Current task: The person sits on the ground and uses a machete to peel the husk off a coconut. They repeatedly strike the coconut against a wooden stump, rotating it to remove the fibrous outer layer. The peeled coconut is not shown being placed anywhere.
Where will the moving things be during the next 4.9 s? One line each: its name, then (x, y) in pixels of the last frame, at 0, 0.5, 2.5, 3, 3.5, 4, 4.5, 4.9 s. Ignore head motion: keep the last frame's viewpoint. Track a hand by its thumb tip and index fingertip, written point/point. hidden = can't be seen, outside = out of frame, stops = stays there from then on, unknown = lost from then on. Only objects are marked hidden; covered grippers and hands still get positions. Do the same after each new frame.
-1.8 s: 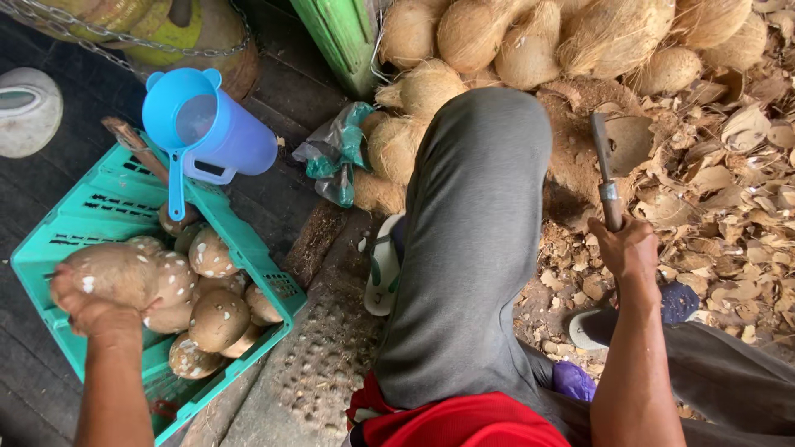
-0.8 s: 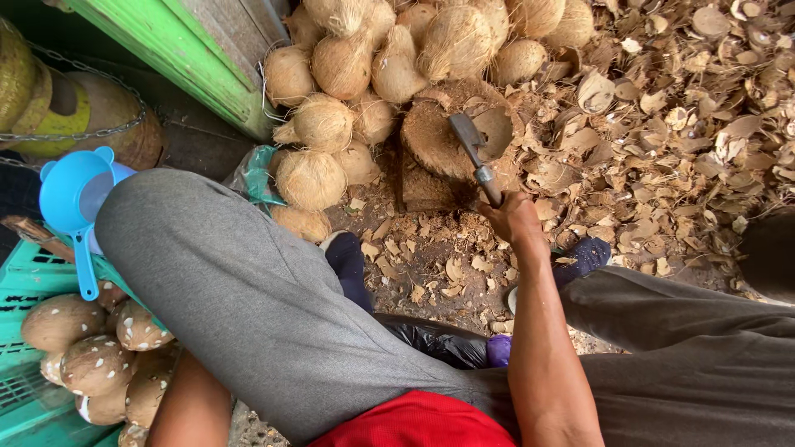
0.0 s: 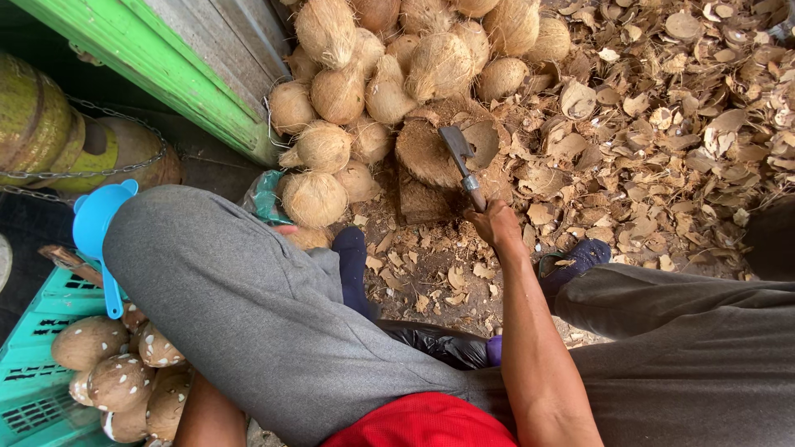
machete with wooden handle: (470, 181) (465, 182) (490, 145) (545, 129) (521, 127) (514, 147) (464, 187) (482, 170)
pale fibrous coconut: hidden hidden (318, 2) (422, 130) (417, 138) (422, 137) (424, 140) (417, 133)
left hand: (266, 268)/(269, 261) (271, 249)/(281, 245) (349, 28)/outside (443, 147)/(411, 91) (414, 100)/(410, 99) (414, 106)/(414, 106) (449, 126)/(419, 97) (428, 118)/(396, 103)
right hand: (466, 211)/(486, 217) (461, 208)/(480, 213) (486, 173)/(493, 186) (522, 156)/(532, 159) (492, 153)/(494, 161) (474, 160)/(473, 182) (449, 199)/(458, 214) (468, 193)/(471, 205)

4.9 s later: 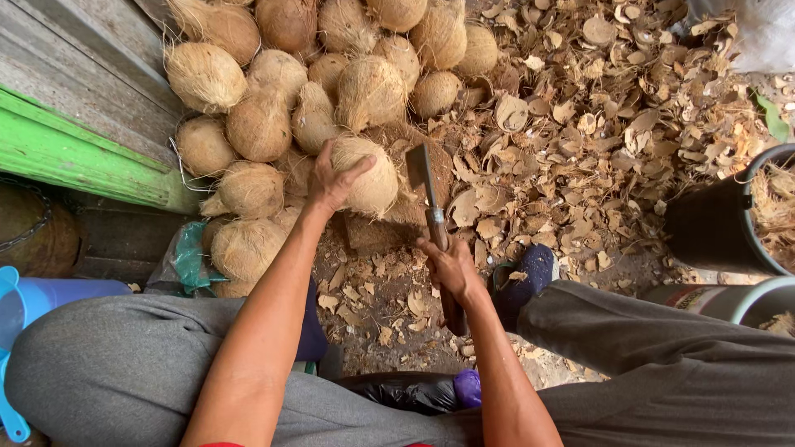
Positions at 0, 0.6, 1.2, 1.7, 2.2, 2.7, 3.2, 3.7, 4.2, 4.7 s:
machete with wooden handle: (435, 217) (430, 198) (473, 192) (537, 203) (638, 220) outside (450, 206) (549, 146) (501, 168) (433, 215)
pale fibrous coconut: (361, 176) (382, 194) (371, 177) (377, 177) (391, 183) (365, 178) (385, 167) (386, 167) (383, 168) (381, 178)
left hand: (373, 164)/(335, 140) (396, 205)/(379, 150) (376, 151)/(349, 117) (385, 153)/(354, 148) (409, 203)/(394, 139) (377, 168)/(323, 153) (406, 172)/(352, 138) (395, 140)/(352, 135) (381, 148)/(345, 137) (394, 160)/(342, 147)
right hand: (422, 243)/(426, 254) (415, 223)/(422, 222) (457, 223)/(465, 226) outside unknown

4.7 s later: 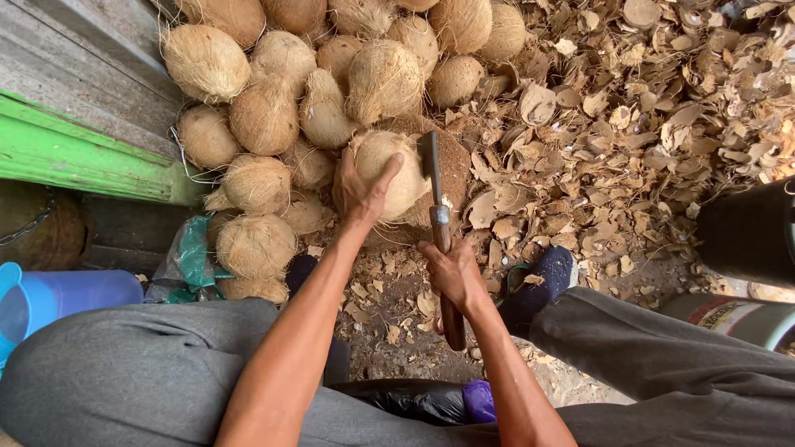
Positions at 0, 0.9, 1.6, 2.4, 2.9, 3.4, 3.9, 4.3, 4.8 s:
machete with wooden handle: (440, 217) (449, 209) (501, 176) (451, 195) (451, 195) (451, 195) (451, 195) (451, 192) (460, 187)
pale fibrous coconut: (386, 175) (382, 163) (381, 174) (359, 198) (380, 179) (369, 164) (363, 165) (354, 166) (367, 167)
tuft of coconut husk fibre: hidden hidden hidden (409, 214) (406, 211) (787, 241) hidden hidden hidden
left hand: (400, 157)/(346, 140) (375, 117)/(342, 145) (377, 141)/(345, 136) (350, 182)/(341, 144) (401, 159)/(360, 137) (383, 137)/(359, 128) (392, 189)/(359, 119) (384, 172)/(334, 116) (385, 199)/(360, 127)
right hand: (424, 242)/(432, 256) (432, 229)/(435, 241) (471, 196)/(477, 211) (399, 217)/(413, 194) (404, 222)/(404, 233) (760, 257)/(771, 245) (716, 278)/(738, 242) (465, 245)/(479, 212) (462, 233)/(478, 204)

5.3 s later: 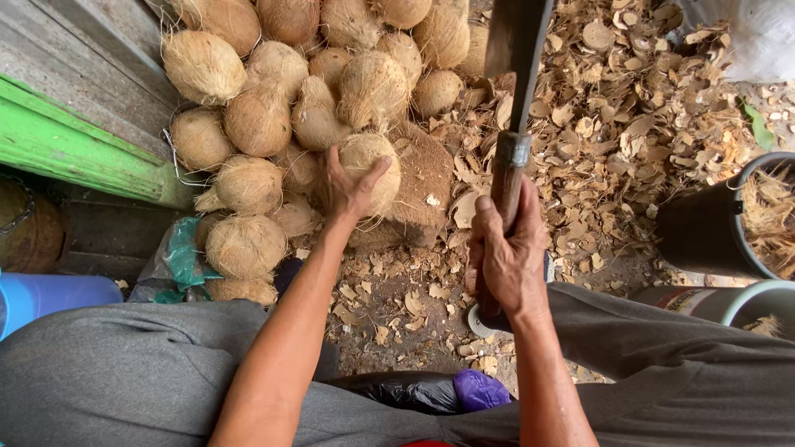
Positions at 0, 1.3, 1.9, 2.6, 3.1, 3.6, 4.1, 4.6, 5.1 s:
machete with wooden handle: (512, 151) (464, 197) (430, 215) (434, 217) (440, 205) (423, 208) (410, 225) (452, 196) (472, 183)
left hand: (387, 154)/(338, 136) (358, 136)/(339, 136) (366, 153)/(355, 125) (375, 138)/(354, 135) (368, 138)/(355, 134) (366, 136)/(342, 132) (359, 139)/(341, 140) (356, 126)/(358, 131) (376, 144)/(368, 133)
right hand: (482, 203)/(492, 179) (439, 225)/(441, 238) (416, 227)/(424, 248) (419, 229)/(422, 243) (424, 225)/(432, 247) (411, 232)/(423, 253) (404, 240)/(415, 256) (432, 223)/(438, 245) (434, 215)/(440, 237)

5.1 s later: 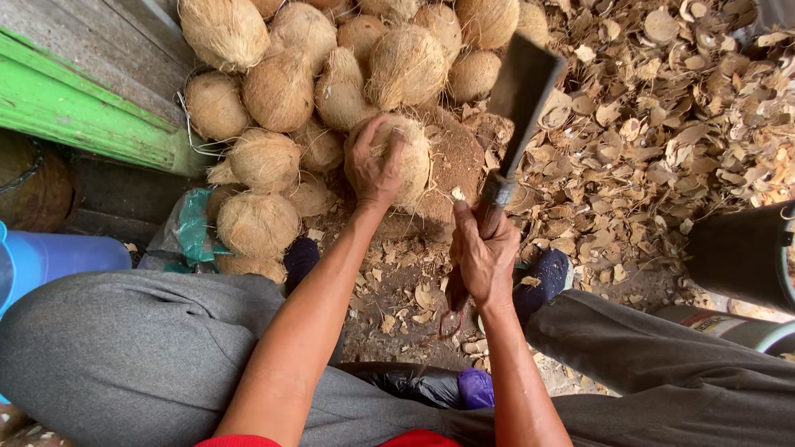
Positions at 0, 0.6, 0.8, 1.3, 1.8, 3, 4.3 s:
machete with wooden handle: (499, 190) (432, 218) (420, 223) (450, 208) (442, 211) (441, 213) (470, 208)
pale fibrous coconut: (391, 160) (381, 165) (370, 167) (380, 161) (382, 170) (387, 174) (384, 160)
left hand: (398, 136)/(389, 124) (377, 126)/(367, 120) (367, 113)/(356, 116) (373, 118)/(380, 128) (375, 121)/(376, 121) (393, 133)/(382, 128) (395, 116)/(381, 124)
right hand: (454, 218)/(457, 241) (415, 236)/(429, 258) (407, 240)/(423, 262) (428, 224)/(436, 245) (424, 226)/(433, 250) (422, 231)/(431, 250) (448, 234)/(453, 251)

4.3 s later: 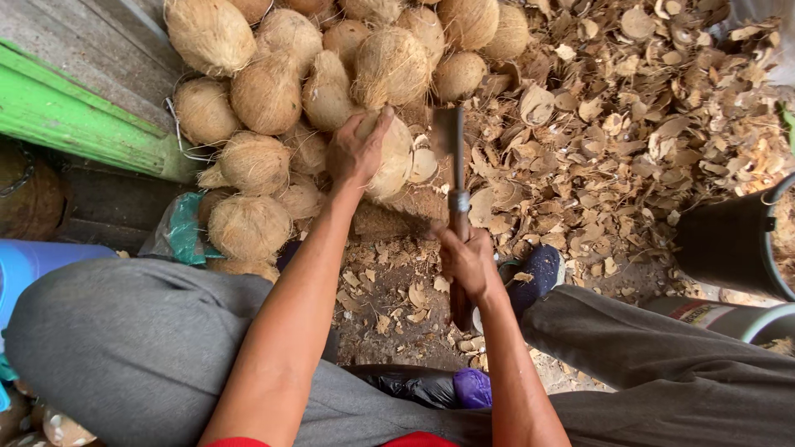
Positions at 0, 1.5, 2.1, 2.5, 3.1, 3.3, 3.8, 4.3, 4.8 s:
machete with wooden handle: (460, 201) (431, 195) (430, 195) (476, 186) (471, 198) (545, 200) (449, 180) (474, 174) (420, 188)
small round coconut shell piece: (422, 165) (422, 165) (422, 165) (456, 166) (466, 168) hidden hidden hidden hidden
left hand: (383, 112)/(371, 122) (364, 103)/(367, 128) (389, 128)/(361, 124) (386, 127)/(362, 114) (362, 126)/(348, 127) (356, 114)/(357, 139) (349, 115)/(357, 133) (353, 120)/(357, 138) (360, 120)/(364, 126)
right hand: (439, 228)/(444, 245) (414, 216)/(420, 231) (411, 223)/(416, 237) (463, 210)/(466, 222) (464, 224)/(471, 234) (512, 207)/(510, 226) (423, 205)/(430, 231) (416, 201)/(422, 223) (410, 209)/(416, 233)

